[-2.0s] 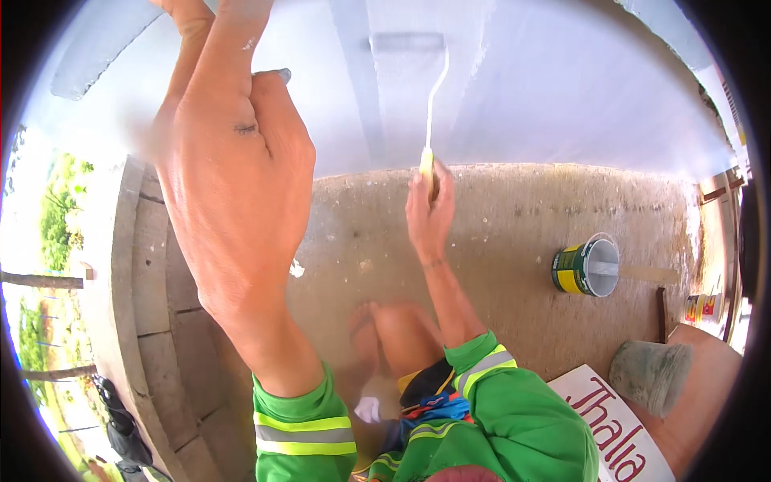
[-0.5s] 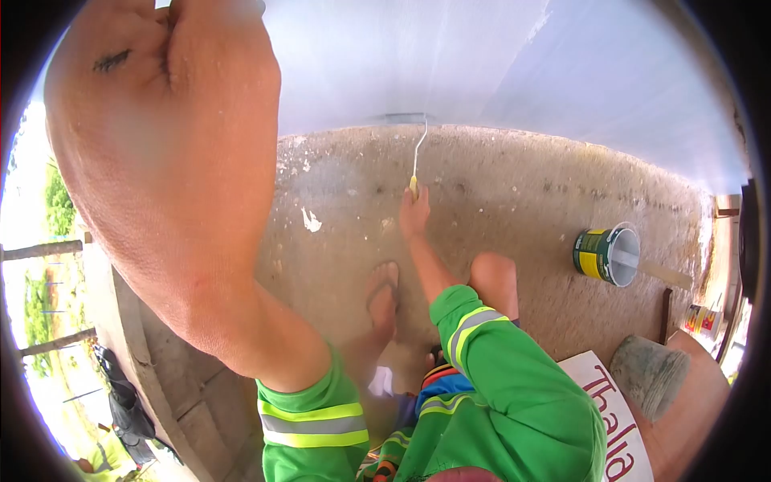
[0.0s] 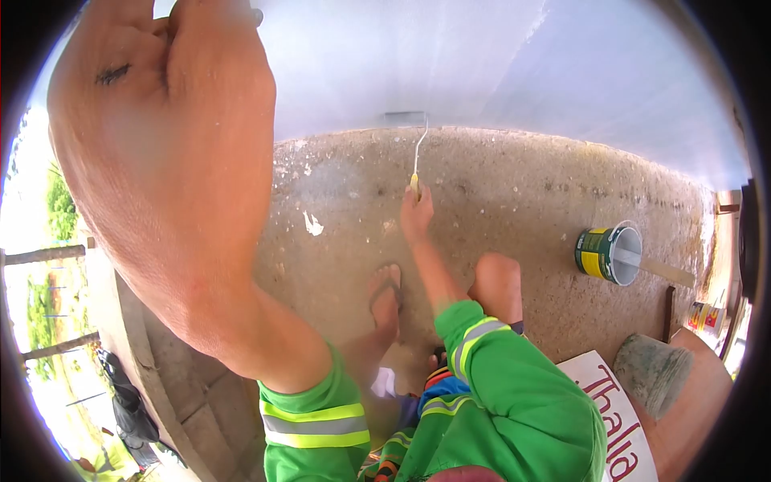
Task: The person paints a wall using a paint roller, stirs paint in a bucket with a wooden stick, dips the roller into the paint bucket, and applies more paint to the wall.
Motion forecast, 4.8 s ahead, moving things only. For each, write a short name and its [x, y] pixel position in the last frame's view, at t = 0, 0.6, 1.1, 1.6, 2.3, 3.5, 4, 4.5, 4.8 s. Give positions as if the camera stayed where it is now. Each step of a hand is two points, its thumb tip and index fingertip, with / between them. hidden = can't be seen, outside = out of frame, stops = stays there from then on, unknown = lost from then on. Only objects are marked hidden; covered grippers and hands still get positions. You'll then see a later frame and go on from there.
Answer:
small paint roller with yellow handle: [417, 149] outside [454, 20] [436, 152] [569, 63] [521, 119] [490, 158] [495, 155] [543, 101]
right hand: [409, 188]/[418, 182] [394, 40]/[413, 16] [442, 94]/[450, 75] [430, 189]/[438, 183] [552, 129]/[551, 112] [512, 169]/[514, 163] [485, 191]/[490, 187] [492, 188]/[496, 186] [532, 155]/[533, 148]

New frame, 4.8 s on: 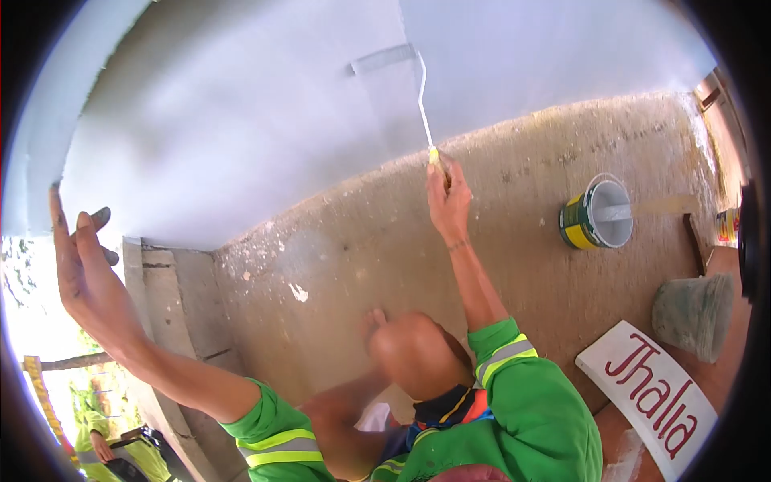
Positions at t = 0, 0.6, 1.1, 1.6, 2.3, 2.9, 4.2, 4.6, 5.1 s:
small paint roller with yellow handle: [422, 108] [344, 24] [402, 160] [410, 186] [393, 191] [343, 120] [336, 198] [358, 208] [338, 166]
left hand: [82, 217]/[57, 194] [76, 220]/[52, 196] [83, 219]/[65, 198] [84, 218]/[79, 210] [83, 233]/[80, 228] [69, 231]/[59, 210] [80, 246]/[68, 227] [94, 239]/[85, 227] [78, 244]/[67, 222]
right hand: [432, 167]/[435, 158] [361, 85]/[365, 69] [411, 208]/[417, 200] [416, 217]/[423, 214] [396, 221]/[406, 216] [355, 187]/[365, 171] [343, 240]/[351, 231] [361, 241]/[372, 237] [347, 221]/[355, 213]

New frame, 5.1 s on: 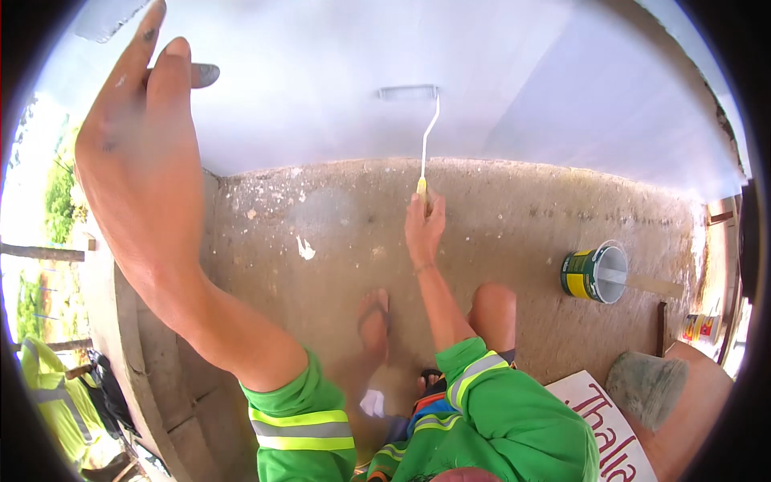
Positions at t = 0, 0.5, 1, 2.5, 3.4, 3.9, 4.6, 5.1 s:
small paint roller with yellow handle: [425, 142] [451, 17] [579, 77] [495, 186] [510, 173] [579, 103] [559, 72] [496, 166]
right hand: [416, 196]/[421, 192] [445, 76]/[447, 65] [567, 125]/[563, 118] [492, 215]/[498, 212] [505, 207]/[507, 206] [571, 145]/[566, 137] [547, 109]/[548, 100] [489, 205]/[493, 204]

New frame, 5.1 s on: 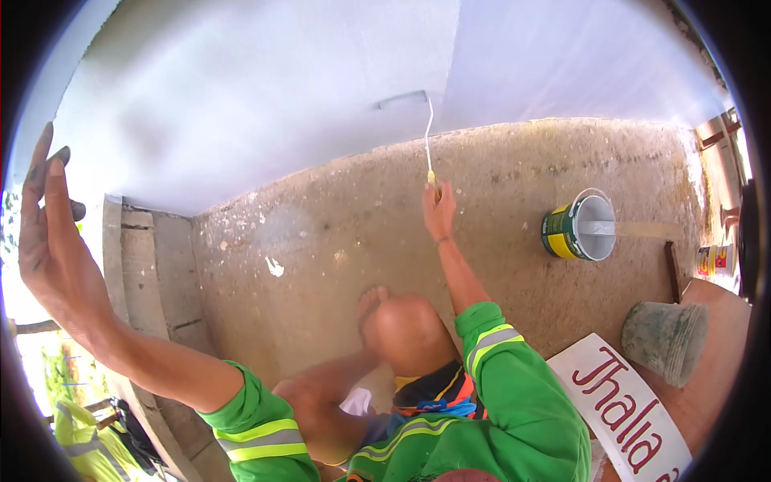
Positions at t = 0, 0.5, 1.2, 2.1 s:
small paint roller with yellow handle: [426, 141] [529, 194] hidden [613, 234]
right hand: [428, 185]/[434, 182] [513, 259]/[519, 250] unknown

